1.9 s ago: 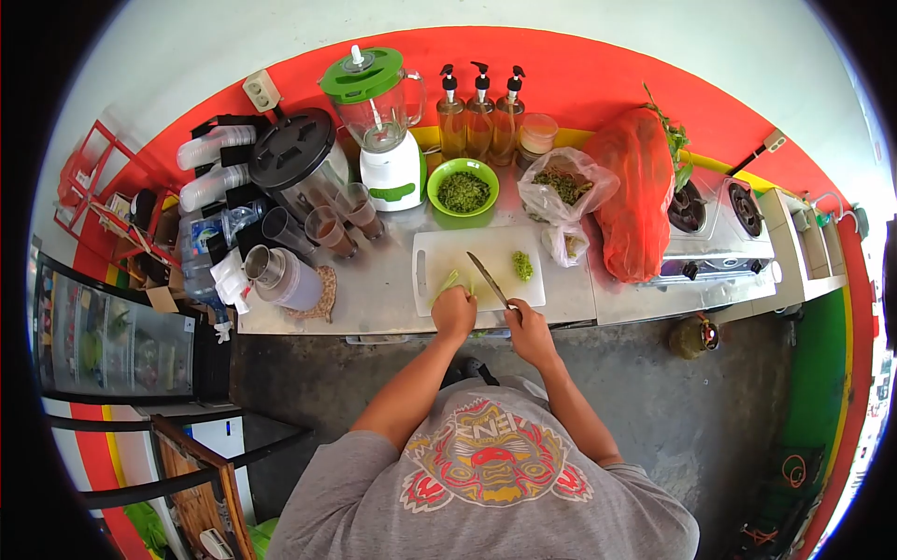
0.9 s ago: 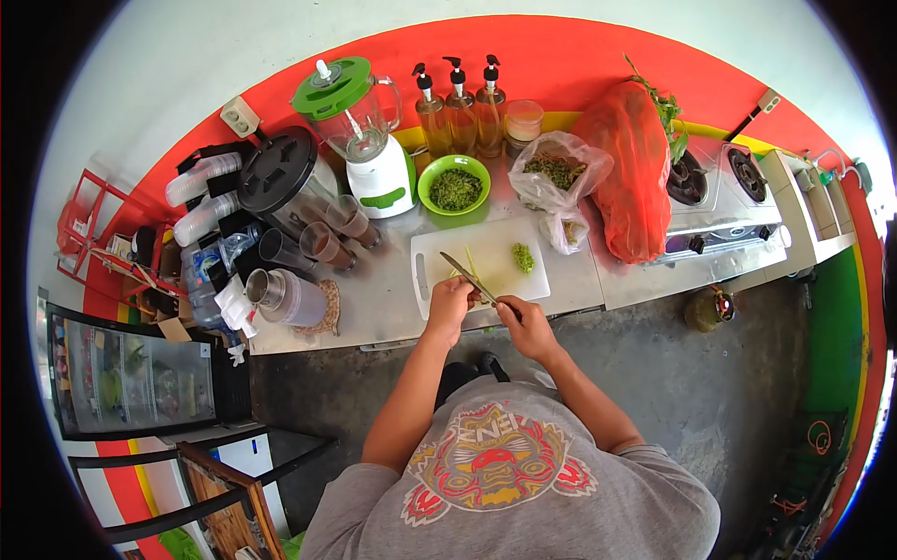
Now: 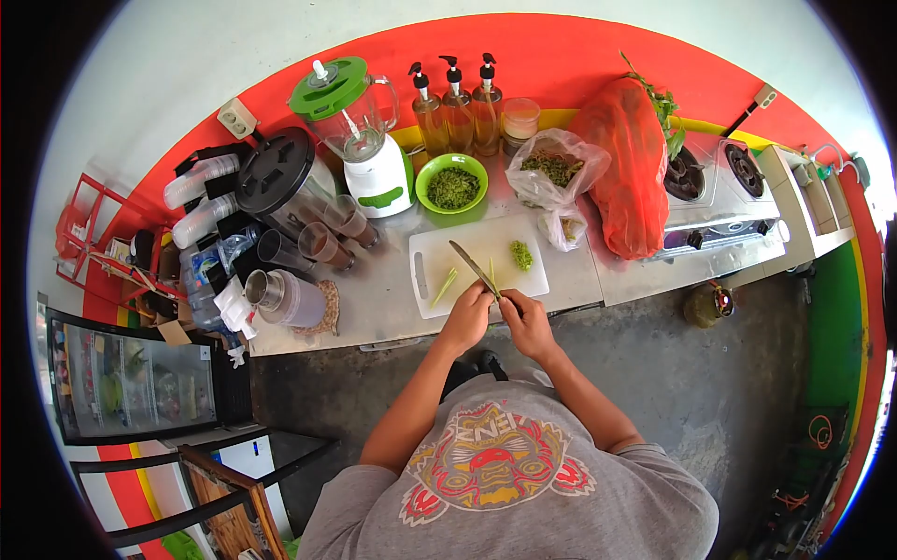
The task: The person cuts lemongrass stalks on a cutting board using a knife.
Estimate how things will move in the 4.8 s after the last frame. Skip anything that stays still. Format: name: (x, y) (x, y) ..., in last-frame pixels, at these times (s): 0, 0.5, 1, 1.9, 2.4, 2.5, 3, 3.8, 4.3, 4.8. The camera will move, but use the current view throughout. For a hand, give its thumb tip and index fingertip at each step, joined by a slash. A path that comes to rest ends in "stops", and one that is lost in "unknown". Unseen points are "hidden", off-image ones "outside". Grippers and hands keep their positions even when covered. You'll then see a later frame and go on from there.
kitchen knife: (488, 283) (482, 276) (461, 271) (521, 289) (504, 317) (505, 318) (533, 293) (529, 289) (517, 298) (518, 300)
lemongrass stalk: (493, 279) (486, 289) (463, 290) (480, 274) (481, 270) (481, 272) (482, 272) (485, 278) stops
left hand: (489, 291)/(498, 289) (483, 298)/(492, 303) (456, 303)/(460, 312) (475, 290)/(465, 281) (464, 272)/(465, 270) (466, 272)/(464, 270) (477, 279)/(475, 275) (479, 284)/(478, 281) (477, 284)/(481, 278) (477, 290)/(488, 279)
right hand: (504, 300)/(500, 297) (494, 292)/(485, 285) (467, 275)/(461, 279) (520, 307)/(522, 312) (520, 334)/(526, 344) (521, 334)/(529, 344) (538, 310)/(542, 320) (533, 302)/(531, 315) (519, 313)/(527, 317) (521, 315)/(534, 317)

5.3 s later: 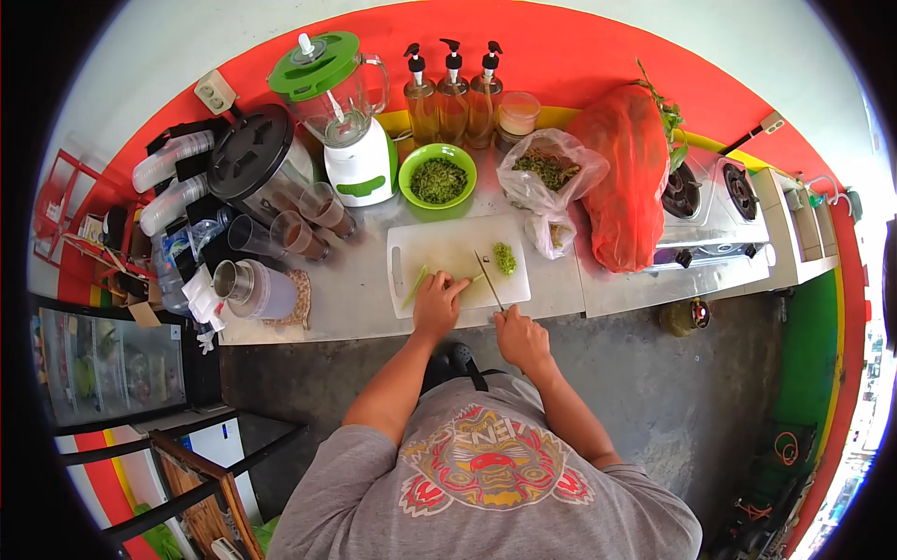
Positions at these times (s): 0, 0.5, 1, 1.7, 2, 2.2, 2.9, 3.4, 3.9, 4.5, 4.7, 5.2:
right hand: (497, 317)/(512, 320) (493, 320)/(507, 324) (492, 315)/(508, 320) (487, 316)/(503, 320) (485, 316)/(501, 320) (485, 317)/(502, 320) (484, 321)/(502, 324) stops

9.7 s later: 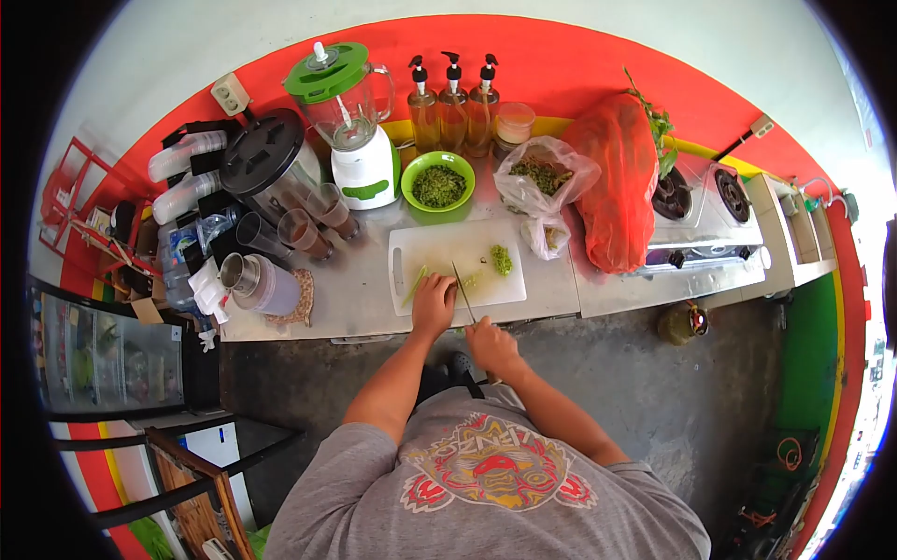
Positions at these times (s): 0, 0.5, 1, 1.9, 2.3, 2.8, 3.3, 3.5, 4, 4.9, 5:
kitchen knife: (469, 309) (467, 307) (467, 309) (464, 313) (492, 300) (501, 306) (522, 306) (512, 301) (495, 308) (485, 311) (483, 305)
left hand: (454, 289)/(454, 283) (448, 292)/(451, 286) (448, 292)/(450, 287) (446, 290)/(448, 287) (450, 290)/(451, 288) (450, 293)/(450, 290) (466, 295)/(472, 287) (464, 305)/(467, 291) (460, 310)/(461, 292) stops
right hand: (465, 329)/(485, 329) (465, 327)/(484, 329) (463, 328)/(481, 330) (461, 334)/(480, 338) (485, 316)/(503, 323) (498, 322)/(513, 329) (527, 326)/(538, 328) (519, 323)/(528, 323) (498, 334)/(514, 330) (496, 346)/(503, 333) (494, 340)/(501, 327)

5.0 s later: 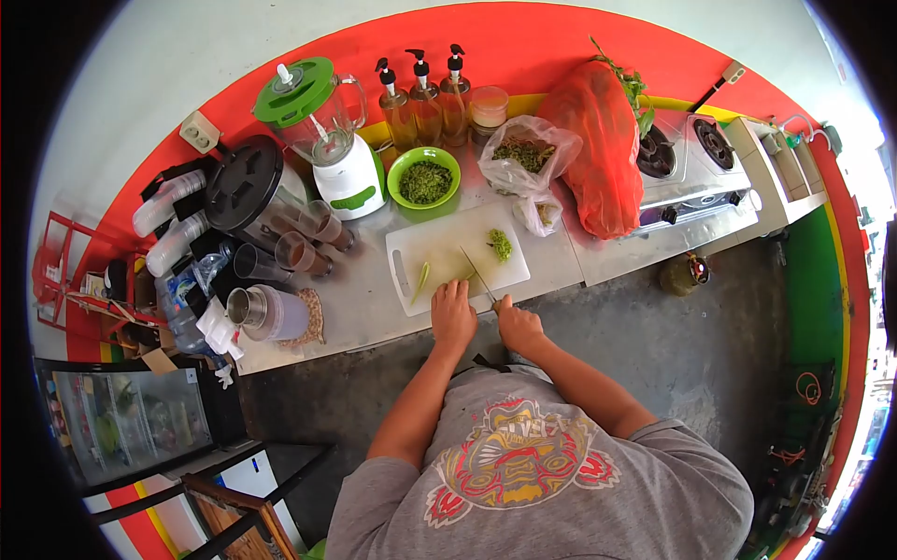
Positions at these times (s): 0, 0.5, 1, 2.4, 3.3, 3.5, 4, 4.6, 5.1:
kitchen knife: (489, 291) (488, 285) (486, 292) (482, 288) (475, 282) (477, 289) (476, 287) (476, 290) (471, 283)
left hand: (465, 305)/(465, 283) (467, 308)/(465, 282) (460, 290)/(464, 280) stops
right hand: (506, 323)/(510, 309) (504, 314)/(511, 301) (500, 321)/(505, 308) (497, 314)/(502, 303) (491, 312)/(495, 298) (492, 320)/(497, 306) (492, 311)/(497, 303) (491, 319)/(496, 309) (488, 309)/(492, 297)

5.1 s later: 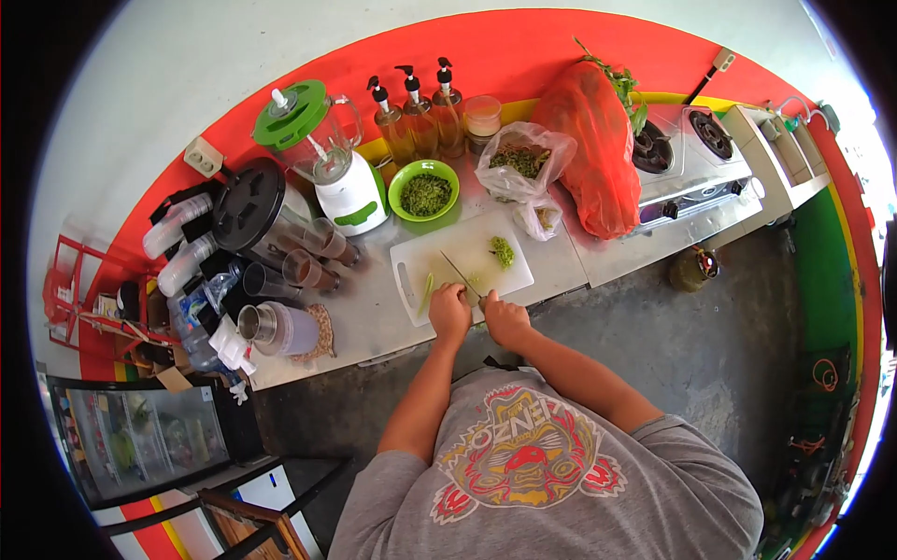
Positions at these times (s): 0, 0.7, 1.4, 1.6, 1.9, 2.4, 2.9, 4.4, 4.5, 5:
lemongrass stalk: (465, 290) (464, 289) (462, 289) (461, 289) (461, 291) (462, 291) (460, 294) stops
right hand: (494, 315)/(497, 303) (493, 319)/(496, 305) (489, 319)/(491, 305) (490, 323)/(494, 310) (491, 315)/(493, 302) (485, 318)/(490, 307) (484, 328)/(491, 317) stops

